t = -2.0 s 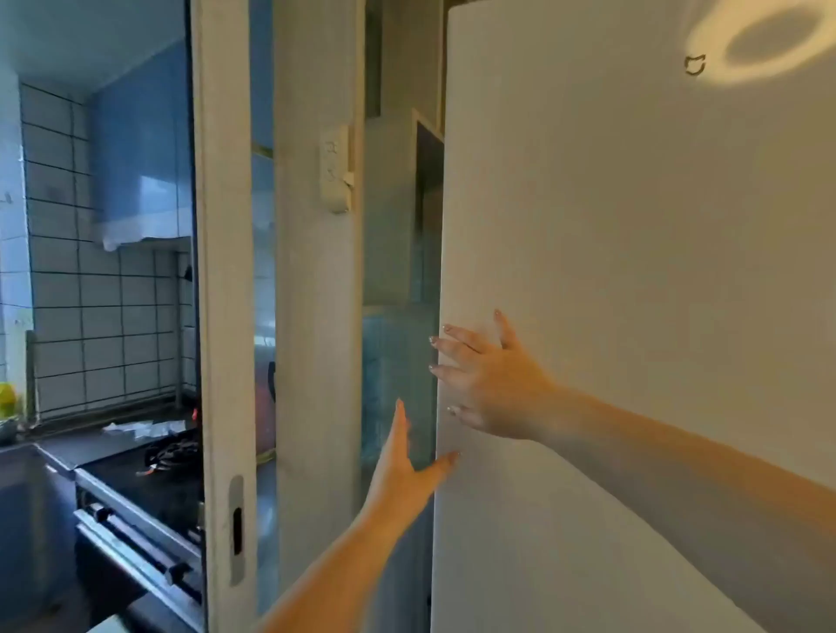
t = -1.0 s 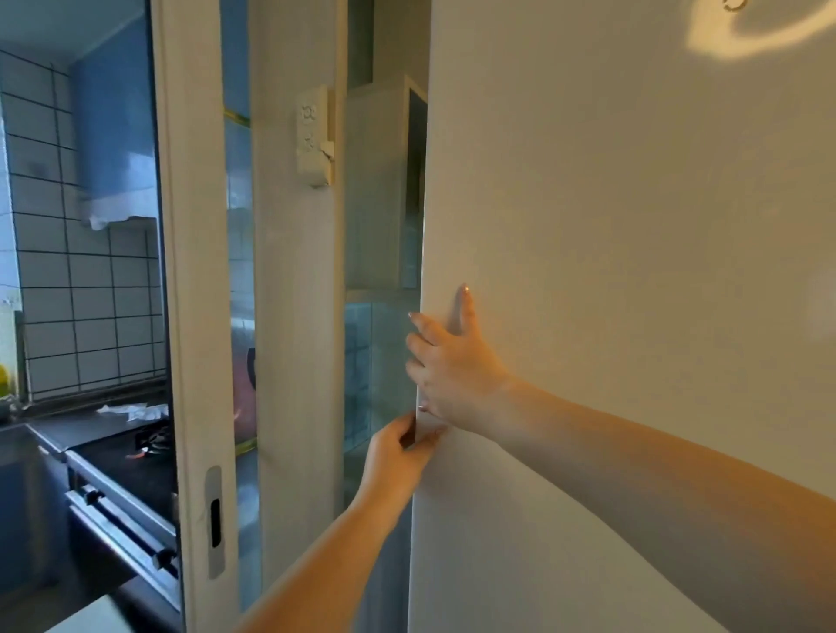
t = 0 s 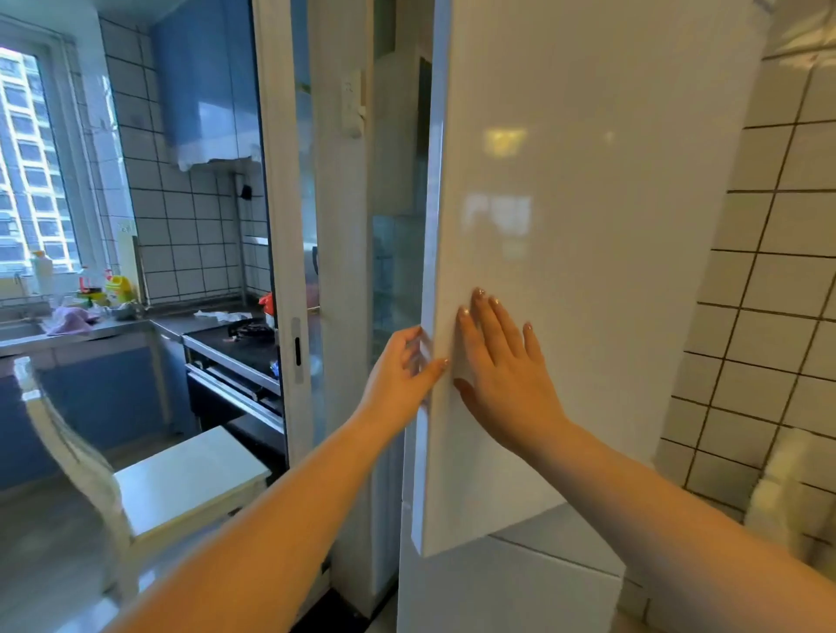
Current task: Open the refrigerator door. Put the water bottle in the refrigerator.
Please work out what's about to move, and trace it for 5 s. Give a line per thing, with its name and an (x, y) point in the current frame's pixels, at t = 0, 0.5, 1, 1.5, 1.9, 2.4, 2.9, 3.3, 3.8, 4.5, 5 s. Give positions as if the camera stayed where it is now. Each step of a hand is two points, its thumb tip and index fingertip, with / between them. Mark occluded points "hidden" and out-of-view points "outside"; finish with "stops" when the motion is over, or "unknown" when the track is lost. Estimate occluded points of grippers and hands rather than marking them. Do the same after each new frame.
white refrigerator door: (575, 255) (678, 323) outside outside outside outside stops
left hand: (448, 359)/(425, 325) (611, 470)/(588, 405) (781, 627)/(727, 534) outside outside outside outside outside outside outside outside
right hand: (459, 376)/(470, 306) (660, 539)/(727, 455) outside outside outside unknown

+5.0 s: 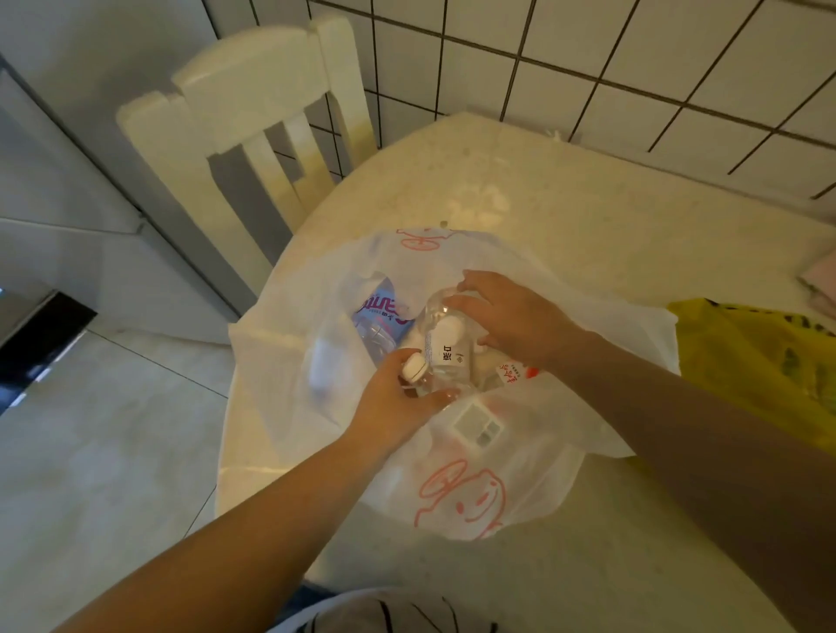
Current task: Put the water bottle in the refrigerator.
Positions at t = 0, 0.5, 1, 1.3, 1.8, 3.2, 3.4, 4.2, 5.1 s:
water bottle with red and white label: (451, 402) (459, 370) (469, 330) (474, 299) (480, 298) outside outside outside outside
water bottle with red and white label: (455, 311) (502, 288) (519, 296) (518, 284) (525, 270) hidden hidden outside outside
left hand: (459, 390)/(431, 357) (470, 340)/(451, 291) (490, 289)/(477, 221) (513, 258)/(492, 185) (517, 304)/(496, 228) unknown
right hand: (492, 350)/(452, 302) (483, 301)/(494, 241) (499, 291)/(517, 231) (487, 293)/(501, 234) (500, 282)/(522, 230) unknown

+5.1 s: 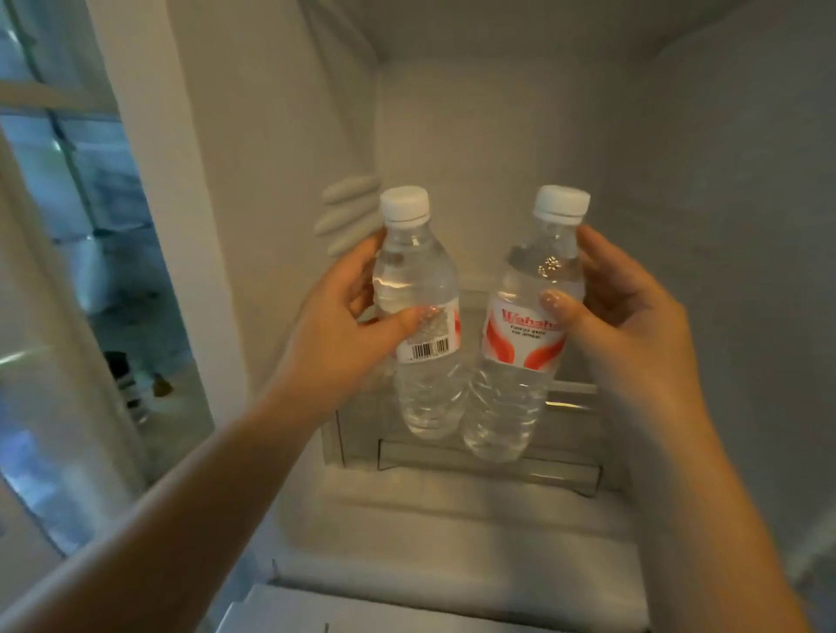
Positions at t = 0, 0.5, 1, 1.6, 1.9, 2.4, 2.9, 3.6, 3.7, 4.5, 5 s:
water bottle with red and white label: (421, 316) (491, 226) (465, 252) (457, 246) (451, 240) (417, 229) (399, 223) (399, 223) (399, 222) (334, 271) hidden
water bottle with red and white label: (526, 326) (547, 244) (514, 266) (513, 274) (507, 265) (458, 241) (437, 232) (433, 230) (433, 230) (433, 230) hidden
left hand: (425, 318)/(406, 234) (491, 219)/(479, 138) (464, 249)/(458, 183) (485, 309)/(449, 232) (501, 316)/(442, 245) (452, 258)/(405, 229) (430, 246)/(387, 220) (426, 250)/(390, 229) (419, 256)/(393, 229) (413, 499)/(419, 402) outside
right hand: (537, 296)/(574, 218) (557, 203)/(591, 141) (522, 228)/(545, 182) (488, 329)/(517, 260) (482, 324)/(519, 254) (432, 285)/(455, 238) (416, 265)/(439, 230) (433, 273)/(452, 232) (440, 281)/(447, 235) (492, 523)/(500, 430) unknown

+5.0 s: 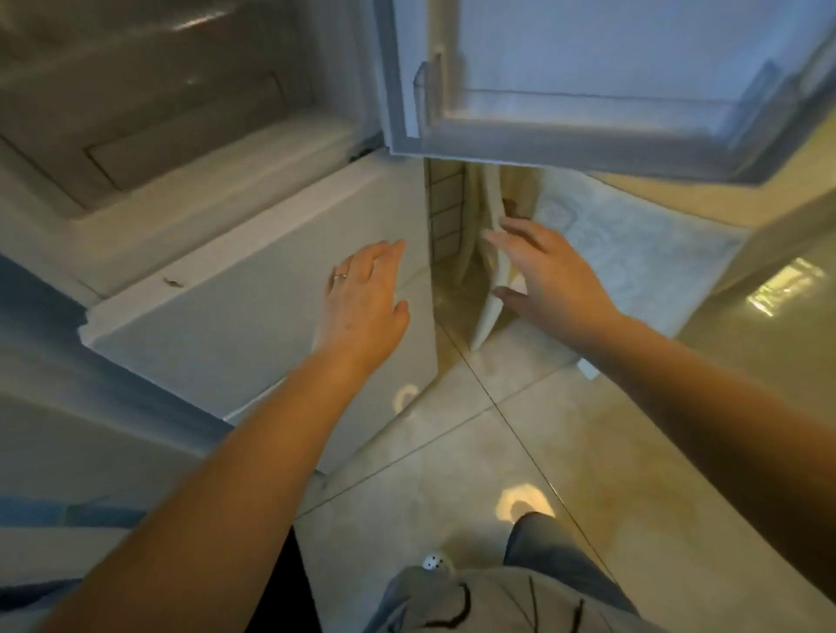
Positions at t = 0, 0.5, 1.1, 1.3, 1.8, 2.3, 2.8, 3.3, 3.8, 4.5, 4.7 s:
white plastic bag: hidden (719, 115) (719, 115) (719, 115) (719, 115) (719, 115) (712, 113) (741, 95) (729, 102) (714, 113) (738, 103)
water bottle with red and white label: hidden hidden hidden hidden (709, 90) (709, 90) (709, 90) (709, 90) (709, 90) (709, 90) (725, 122)
left hand: (399, 299)/(392, 236) (761, 355)/(767, 300) outside outside (824, 108)/(807, 77) (787, 119)/(753, 104) (797, 107)/(751, 119) (831, 114)/(804, 124) outside/(804, 138) (815, 158)/(794, 157) (824, 116)/(803, 118)
right hand: (496, 291)/(486, 227) outside outside outside outside (791, 96)/(765, 78) (764, 114)/(742, 112) (807, 104)/(788, 111) (804, 123)/(787, 135) (813, 137)/(791, 142) (794, 105)/(773, 107)

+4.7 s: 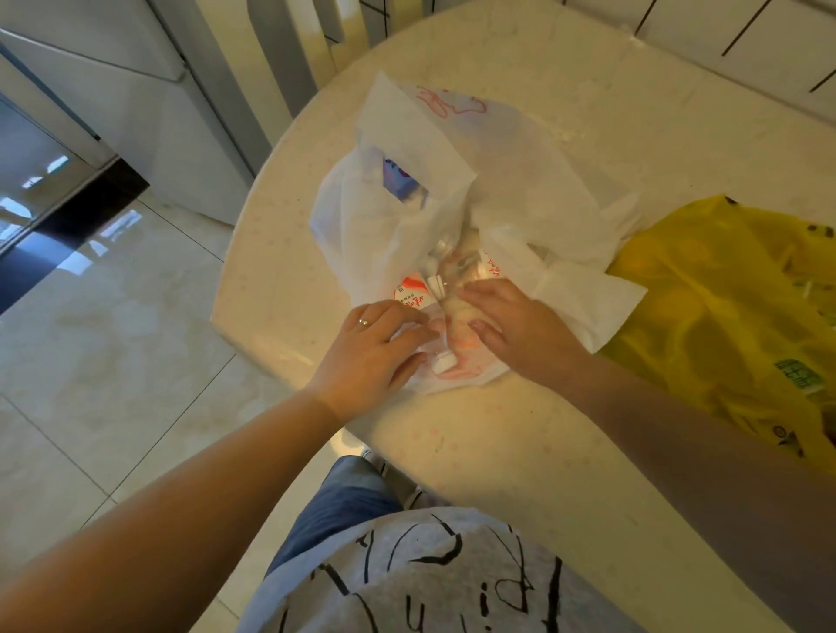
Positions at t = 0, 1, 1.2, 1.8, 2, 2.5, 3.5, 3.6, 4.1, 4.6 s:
water bottle with red and white label: (421, 307) (429, 234) (418, 195) (391, 202) (372, 206) outside outside outside outside outside
water bottle with red and white label: (481, 270) (500, 219) (518, 215) (506, 226) (511, 221) (248, 153) outside outside outside outside
left hand: (424, 349)/(434, 331) (439, 284)/(447, 219) (425, 245)/(406, 170) (412, 236)/(384, 163) (387, 220)/(352, 155) outside outside outside outside outside
right hand: (472, 318)/(455, 287) (507, 247)/(498, 175) (515, 238)/(520, 154) (496, 247)/(509, 162) (495, 237)/(512, 145) (150, 184)/outside outside outside outside outside

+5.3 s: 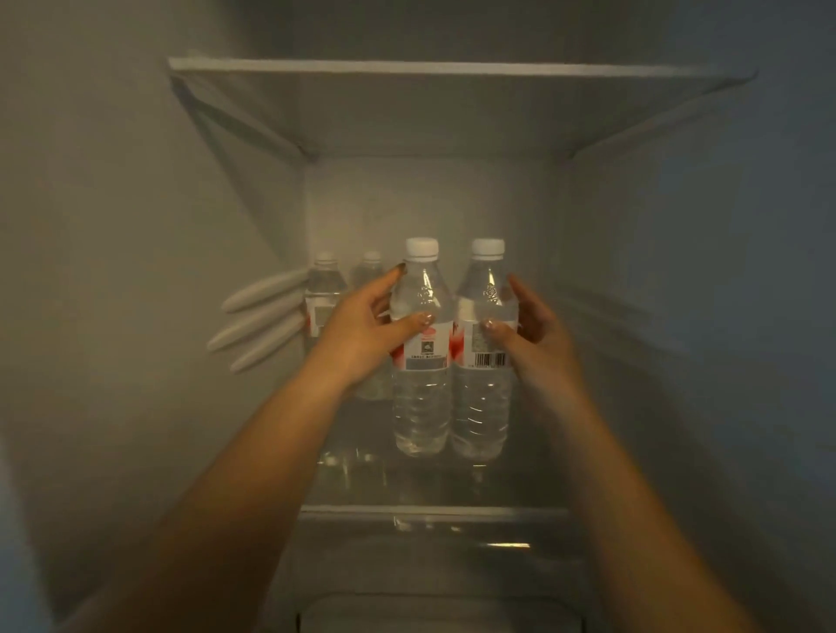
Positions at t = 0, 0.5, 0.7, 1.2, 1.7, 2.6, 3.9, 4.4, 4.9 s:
water bottle with red and white label: (422, 347) (426, 357) (427, 355) (424, 348) (416, 329) (414, 323) hidden hidden hidden
water bottle with red and white label: (483, 350) (482, 361) (481, 360) (479, 353) (462, 334) (456, 325) hidden hidden hidden
left hand: (429, 321)/(409, 263) (436, 338)/(415, 289) (454, 373)/(427, 331) (471, 381)/(426, 335) (445, 354)/(411, 319) (434, 351)/(405, 318) unknown
right hand: (483, 320)/(508, 271) (477, 342)/(498, 305) (466, 371)/(485, 331) (452, 401)/(480, 341) (441, 376)/(472, 327) (440, 366)/(461, 323) unknown

